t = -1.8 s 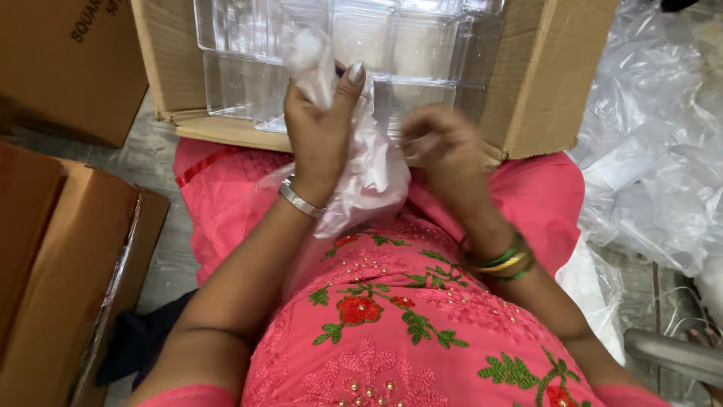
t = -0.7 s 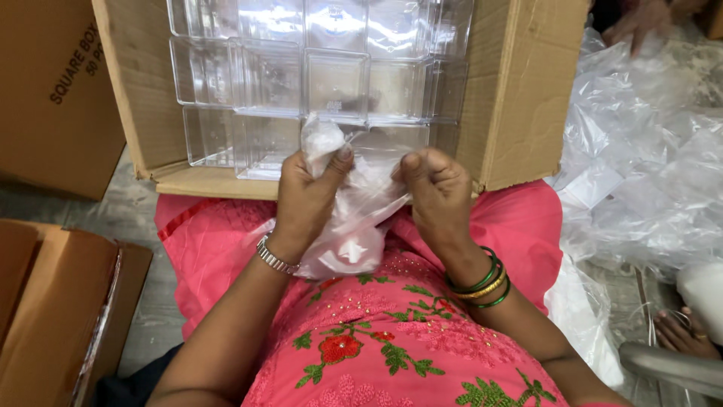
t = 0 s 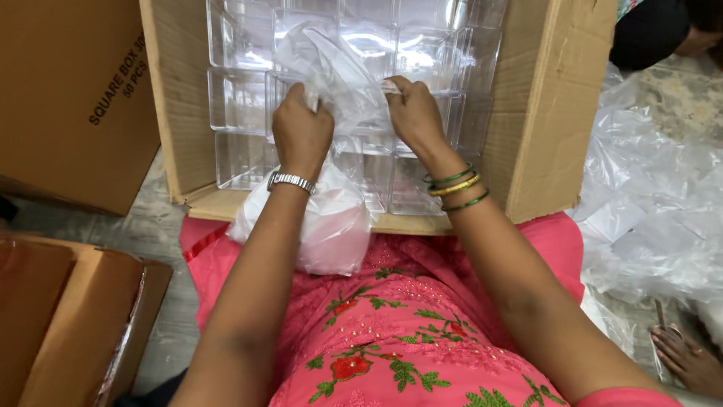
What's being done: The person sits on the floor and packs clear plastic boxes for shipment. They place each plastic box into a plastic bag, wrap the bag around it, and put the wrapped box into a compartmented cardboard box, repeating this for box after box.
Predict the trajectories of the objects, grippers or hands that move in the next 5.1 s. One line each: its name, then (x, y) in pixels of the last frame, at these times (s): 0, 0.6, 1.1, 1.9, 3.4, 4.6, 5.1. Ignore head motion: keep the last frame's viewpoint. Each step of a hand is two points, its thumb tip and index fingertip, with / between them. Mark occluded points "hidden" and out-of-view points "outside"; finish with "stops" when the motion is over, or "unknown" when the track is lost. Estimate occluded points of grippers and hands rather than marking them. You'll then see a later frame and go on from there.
bunch of plastic bags: (316, 209) (349, 229) (350, 244) (339, 242) (359, 242) (358, 232) (375, 240)
clear plastic bag: (339, 79) (398, 137) (463, 244) (677, 205) hidden hidden hidden
clear square plastic box: (361, 113) (411, 150) (437, 243) (675, 208) hidden hidden hidden
clear plastic bag: hidden hidden hidden hidden (387, 236) (417, 201) (462, 246)
clear square plastic box: hidden hidden hidden hidden hidden (412, 195) (454, 246)
left hand: (324, 99)/(312, 99) (377, 161)/(373, 169) (421, 200)/(415, 209) (348, 188)/(341, 190) (372, 199)/(368, 186) (384, 152)/(373, 151) (419, 180)/(417, 192)
right hand: (388, 89)/(380, 86) (444, 138)/(415, 123) (494, 232)/(429, 230) outside/(719, 214) (420, 196)/(421, 190) (453, 189)/(446, 154) (466, 226)/(439, 214)

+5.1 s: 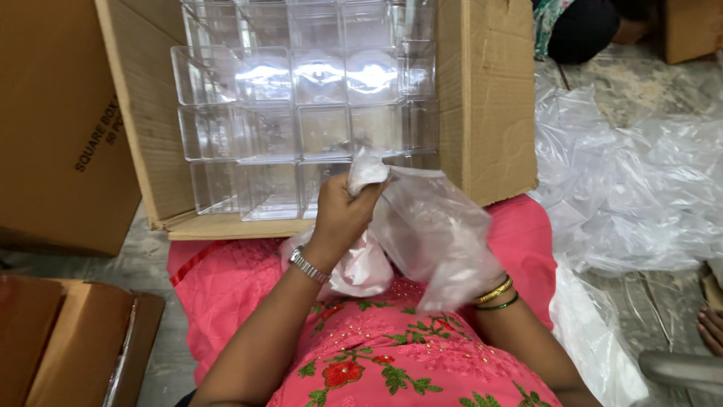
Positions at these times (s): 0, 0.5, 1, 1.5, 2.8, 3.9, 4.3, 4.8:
bunch of plastic bags: (352, 243) (349, 245) (332, 245) (332, 237) (318, 253) (304, 239) (337, 255) (352, 246)
clear plastic bag: (435, 237) (575, 159) (585, 143) hidden hidden hidden hidden hidden
clear square plastic box: (429, 240) (578, 164) (589, 153) hidden hidden hidden hidden hidden
clear plastic bag: hidden hidden hidden hidden (347, 238) (332, 200) (406, 234) (510, 195)
clear square plastic box: hidden hidden hidden hidden hidden hidden (406, 222) (521, 207)
left hand: (384, 182)/(385, 193) (374, 201)/(356, 185) (308, 179)/(322, 175) (290, 174)/(318, 162) (308, 208)/(299, 197) (292, 167)/(290, 166) (352, 204)/(349, 211) (361, 194)/(355, 190)
right hand: (437, 219)/(411, 212) (628, 180)/(615, 168) (604, 154)/(645, 161) (445, 177)/(444, 169) (377, 193)/(377, 211) (368, 185)/(350, 161) (387, 221)/(369, 188) (550, 191)/(524, 168)

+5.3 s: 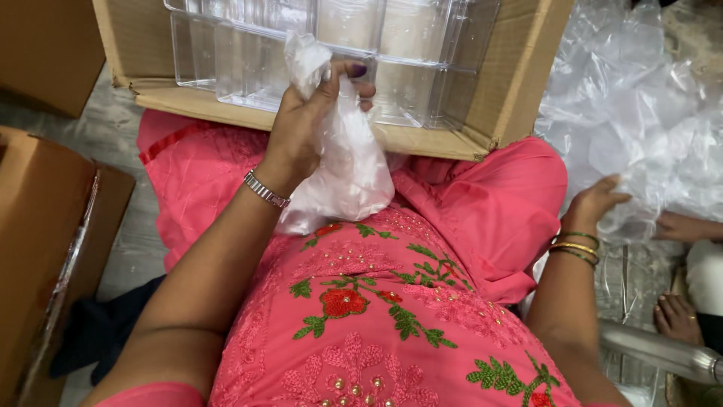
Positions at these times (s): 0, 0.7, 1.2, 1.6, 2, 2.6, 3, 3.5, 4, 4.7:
bunch of plastic bags: (345, 153) (320, 155) (321, 144) (328, 153) (311, 166) (252, 118) (307, 140) (333, 193) (333, 185) (339, 174)
clear plastic bag: hidden (351, 134) (267, 166) (273, 169) (280, 102) outside outside (454, 197) (618, 152) hidden
clear square plastic box: hidden hidden hidden hidden hidden outside (363, 3) (457, 203) (613, 163) hidden
left hand: (335, 73)/(357, 67) (336, 84)/(324, 71) (305, 86)/(276, 72) (312, 103)/(305, 84) (284, 108)/(300, 93) outside (292, 8)/outside (424, 124)/(421, 121) (432, 130)/(426, 119) (384, 110)/(383, 72)
right hand: (620, 171)/(631, 194) (366, 93)/(366, 84) (394, 79)/(382, 99) (403, 82)/(385, 97) (424, 17)/(398, 29) (337, 1)/outside (400, 11)/outside (433, 185)/(428, 156) (632, 172)/(642, 169) (643, 124)/(636, 133)

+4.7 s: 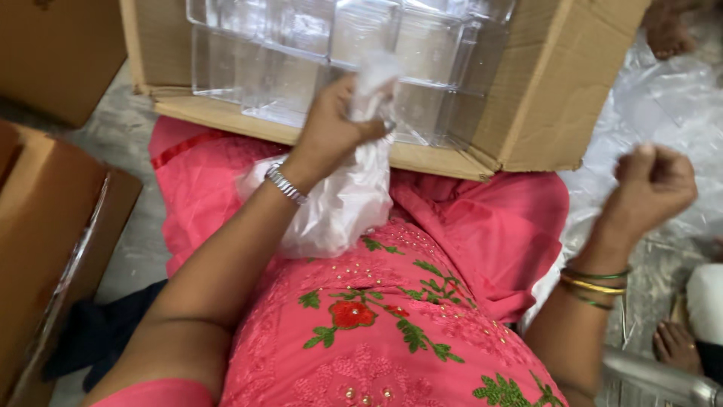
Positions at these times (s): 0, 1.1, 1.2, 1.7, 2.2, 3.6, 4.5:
bunch of plastic bags: (345, 187) (331, 169) (336, 178) (305, 194) (304, 216) (295, 174) (338, 182)
clear plastic bag: hidden (361, 166) (358, 187) (326, 209) (322, 218) (334, 150) (590, 145)
left hand: (392, 126)/(392, 91) (352, 107)/(334, 79) (375, 143)/(359, 98) (313, 134)/(296, 117) (279, 156)/(282, 156) (303, 83)/(315, 84) (360, 112)/(354, 108)
right hand: (642, 150)/(635, 159) (417, 122)/(421, 111) (422, 116)/(423, 103) (385, 144)/(380, 154) (371, 136)/(358, 159) (401, 85)/(398, 63) (636, 174)/(653, 157)

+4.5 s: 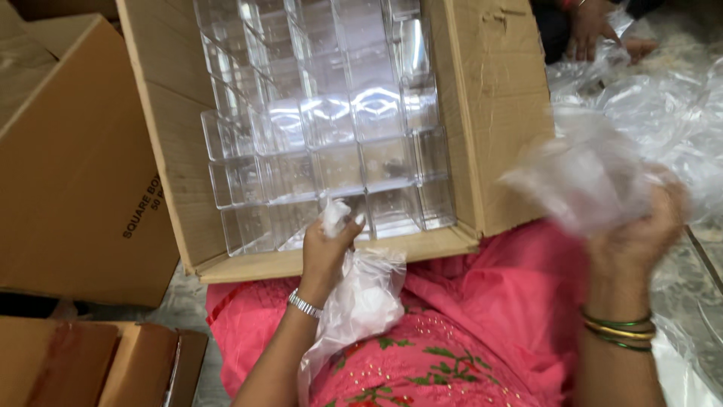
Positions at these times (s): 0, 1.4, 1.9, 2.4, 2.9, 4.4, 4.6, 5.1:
bunch of plastic bags: (359, 288) (347, 271) (351, 279) (339, 211) (341, 211) (320, 272) (336, 269) (349, 283)
clear plastic bag: hidden (369, 259) (368, 259) (361, 157) (356, 153) (643, 209) (652, 197) hidden
clear square plastic box: hidden hidden hidden (343, 116) (346, 110) (648, 218) hidden hidden
left hand: (359, 224)/(354, 222) (338, 212)/(332, 207) (320, 205)/(329, 206) (311, 119)/(286, 112) (316, 125)/(309, 116) (360, 223)/(345, 199) (340, 207)/(339, 195) (338, 218)/(364, 194)
right hand: (642, 190)/(650, 170) (407, 201)/(404, 196) (396, 178)/(396, 201) (362, 100)/(361, 71) (387, 114)/(367, 87) (682, 221)/(693, 233) (636, 198)/(651, 225) (435, 212)/(409, 196)

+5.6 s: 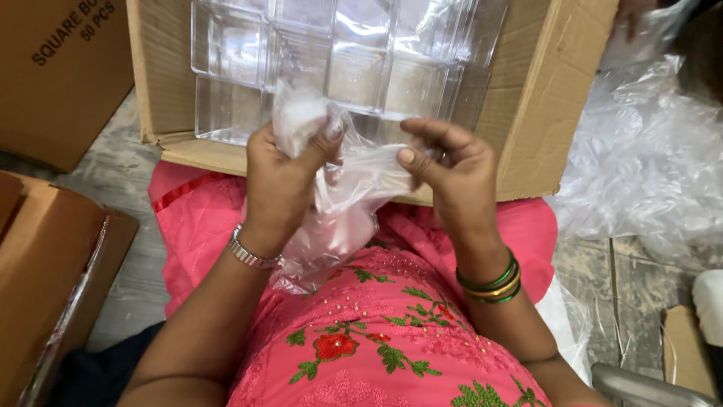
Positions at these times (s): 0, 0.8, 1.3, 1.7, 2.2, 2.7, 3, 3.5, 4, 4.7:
bunch of plastic bags: (322, 203) (328, 206) (281, 120) (263, 107) (320, 128) (318, 179) (368, 198) (389, 184) (394, 185) (378, 200)
clear plastic bag: (361, 181) (357, 189) (352, 17) outside (394, 12) (443, 251) (564, 196) (573, 214) hidden hidden
clear square plastic box: hidden hidden hidden (332, 1) (405, 27) (450, 246) (565, 208) (569, 221) hidden hidden
left hand: (339, 133)/(337, 132) (337, 130)/(343, 146) outside outside (344, 37)/(358, 42) (441, 169)/(440, 165) (439, 147)/(428, 130) (406, 125)/(422, 117) (350, 82)/(401, 77) (400, 147)/(395, 143)
right hand: (404, 157)/(408, 132) (421, 122)/(410, 137) outside (352, 2)/outside (440, 30)/outside (447, 230)/(425, 188) (585, 204)/(597, 178) (562, 236)/(558, 241) (415, 224)/(429, 177) (399, 175)/(413, 168)

